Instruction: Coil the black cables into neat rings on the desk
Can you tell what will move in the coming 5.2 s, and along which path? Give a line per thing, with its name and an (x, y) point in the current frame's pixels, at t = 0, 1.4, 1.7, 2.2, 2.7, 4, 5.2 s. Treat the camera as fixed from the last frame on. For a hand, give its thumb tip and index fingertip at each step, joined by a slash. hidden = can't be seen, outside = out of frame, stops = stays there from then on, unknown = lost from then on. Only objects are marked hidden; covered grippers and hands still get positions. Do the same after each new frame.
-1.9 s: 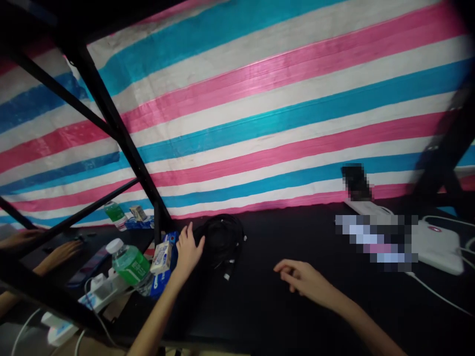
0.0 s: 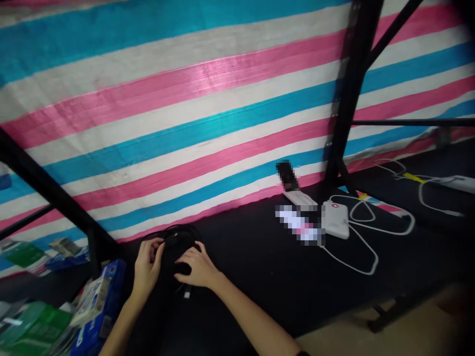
black cable: (177, 257) (171, 266) (166, 266) (168, 264) (154, 272) (167, 259) (168, 288)
left hand: (164, 247)/(163, 242) (135, 304)/(147, 306) (134, 305)/(143, 308) (122, 313)/(135, 313) (124, 310)/(138, 310) (167, 258)/(160, 253) (176, 303)/(171, 297)
right hand: (177, 275)/(176, 262) (138, 279)/(152, 266) (149, 262)/(150, 263) (144, 283)/(147, 280) (148, 252)/(148, 253) (172, 236)/(167, 234) (190, 228)/(196, 227)

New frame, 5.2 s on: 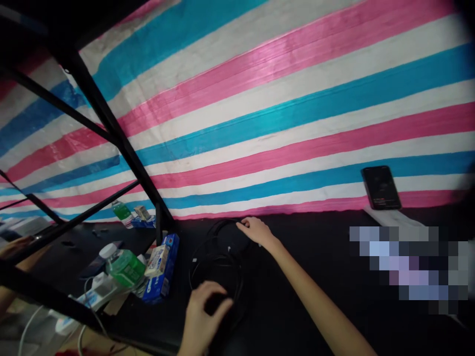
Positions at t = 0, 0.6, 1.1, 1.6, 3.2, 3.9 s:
black cable: (217, 277) (226, 274) (261, 252) (267, 245) (282, 242) (276, 242)
left hand: (224, 295)/(219, 287) (207, 289)/(193, 274) unknown
right hand: (239, 224)/(243, 223) (243, 262)/(244, 245) (275, 250)/(277, 234) (291, 267)/(282, 245) (293, 256)/(291, 254) (334, 234)/(328, 235)

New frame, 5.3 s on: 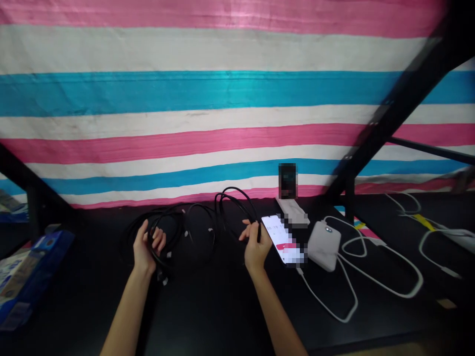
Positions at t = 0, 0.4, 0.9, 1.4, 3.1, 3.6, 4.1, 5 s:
black cable: (165, 237) (181, 247) (194, 242) (196, 271) (172, 224) (182, 217) (210, 225) (212, 231)
black cable: (236, 218) (195, 241) (202, 244) (203, 277) (209, 245) (210, 236) (210, 238) (214, 239)
left hand: (152, 220)/(153, 239) (156, 224)/(157, 232) (169, 229)/(174, 221) (182, 231)/(179, 218) (162, 246)/(150, 240) (182, 225)/(170, 211) (218, 260)/(213, 237) (189, 230)/(191, 231)
right hand: (254, 222)/(243, 226) (234, 223)/(228, 241) (228, 223)/(227, 218) (218, 233)/(212, 242) (243, 217)/(237, 211) (233, 221)/(217, 229) (226, 224)/(218, 219) (240, 215)/(227, 226)

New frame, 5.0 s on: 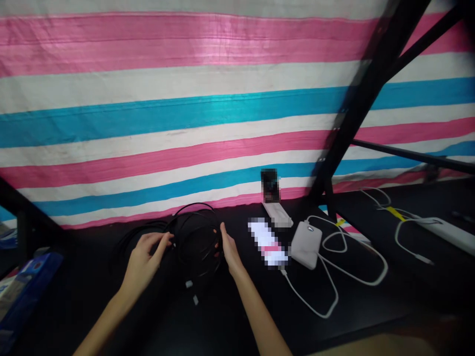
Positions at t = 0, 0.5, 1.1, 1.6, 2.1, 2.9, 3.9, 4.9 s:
black cable: (197, 240) (193, 241) (180, 233) (168, 245) (51, 246) (179, 272) (193, 266) (189, 262)
black cable: (199, 247) (196, 246) (189, 251) (198, 240) (190, 233) (193, 264) (196, 265) (192, 260)
left hand: (172, 240)/(175, 242) (206, 262)/(206, 257) (211, 239)/(206, 228) (146, 228)/(157, 229) outside (145, 252)/(143, 248) (181, 242)/(180, 232) (159, 244)/(163, 236)
right hand: (223, 223)/(213, 235) (219, 224)/(212, 229) (206, 239)/(199, 237) (219, 227)/(215, 224) (224, 221)/(222, 217) (219, 233)/(219, 232) (216, 238)/(219, 229) (221, 237)/(227, 228)

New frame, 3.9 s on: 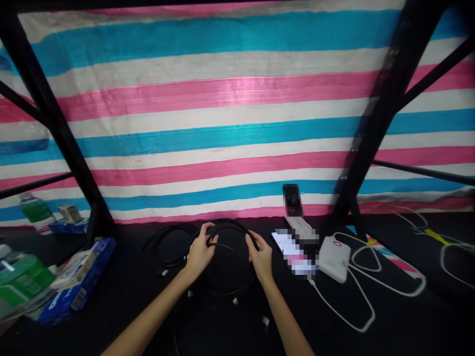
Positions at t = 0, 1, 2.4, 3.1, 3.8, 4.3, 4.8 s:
black cable: (226, 259) (221, 258) (219, 251) (221, 253) (221, 261) (196, 247) (206, 246)
black cable: (229, 259) (225, 257) (222, 255) (225, 257) (224, 264) (224, 256) (220, 251)
left hand: (217, 237)/(215, 228) (199, 236)/(199, 232) (192, 246)/(189, 239) (193, 245)/(190, 235) (197, 245)/(195, 243) (166, 232)/(167, 237) (176, 229)/(177, 234)

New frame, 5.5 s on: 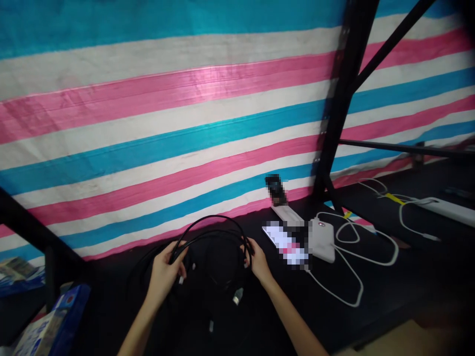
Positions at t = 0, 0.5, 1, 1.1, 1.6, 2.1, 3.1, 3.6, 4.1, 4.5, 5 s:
black cable: (210, 257) (183, 273) (139, 300) (149, 299) (173, 317) (97, 333) (200, 295) (186, 280) (156, 283) (132, 285) outside
black cable: (221, 259) (232, 264) (228, 272) (220, 276) (220, 276) (222, 268) (219, 286) (219, 287) (218, 293) (222, 289) (227, 273)
right hand: (242, 245)/(242, 238) (247, 245)/(247, 237) (239, 252)/(242, 238) (237, 252)/(241, 237) (211, 251)/(211, 254) (239, 247)/(237, 246) (229, 272)/(220, 250) (237, 281)/(229, 268) (243, 276)/(231, 266) (245, 263)/(236, 264) (251, 248)/(239, 249)

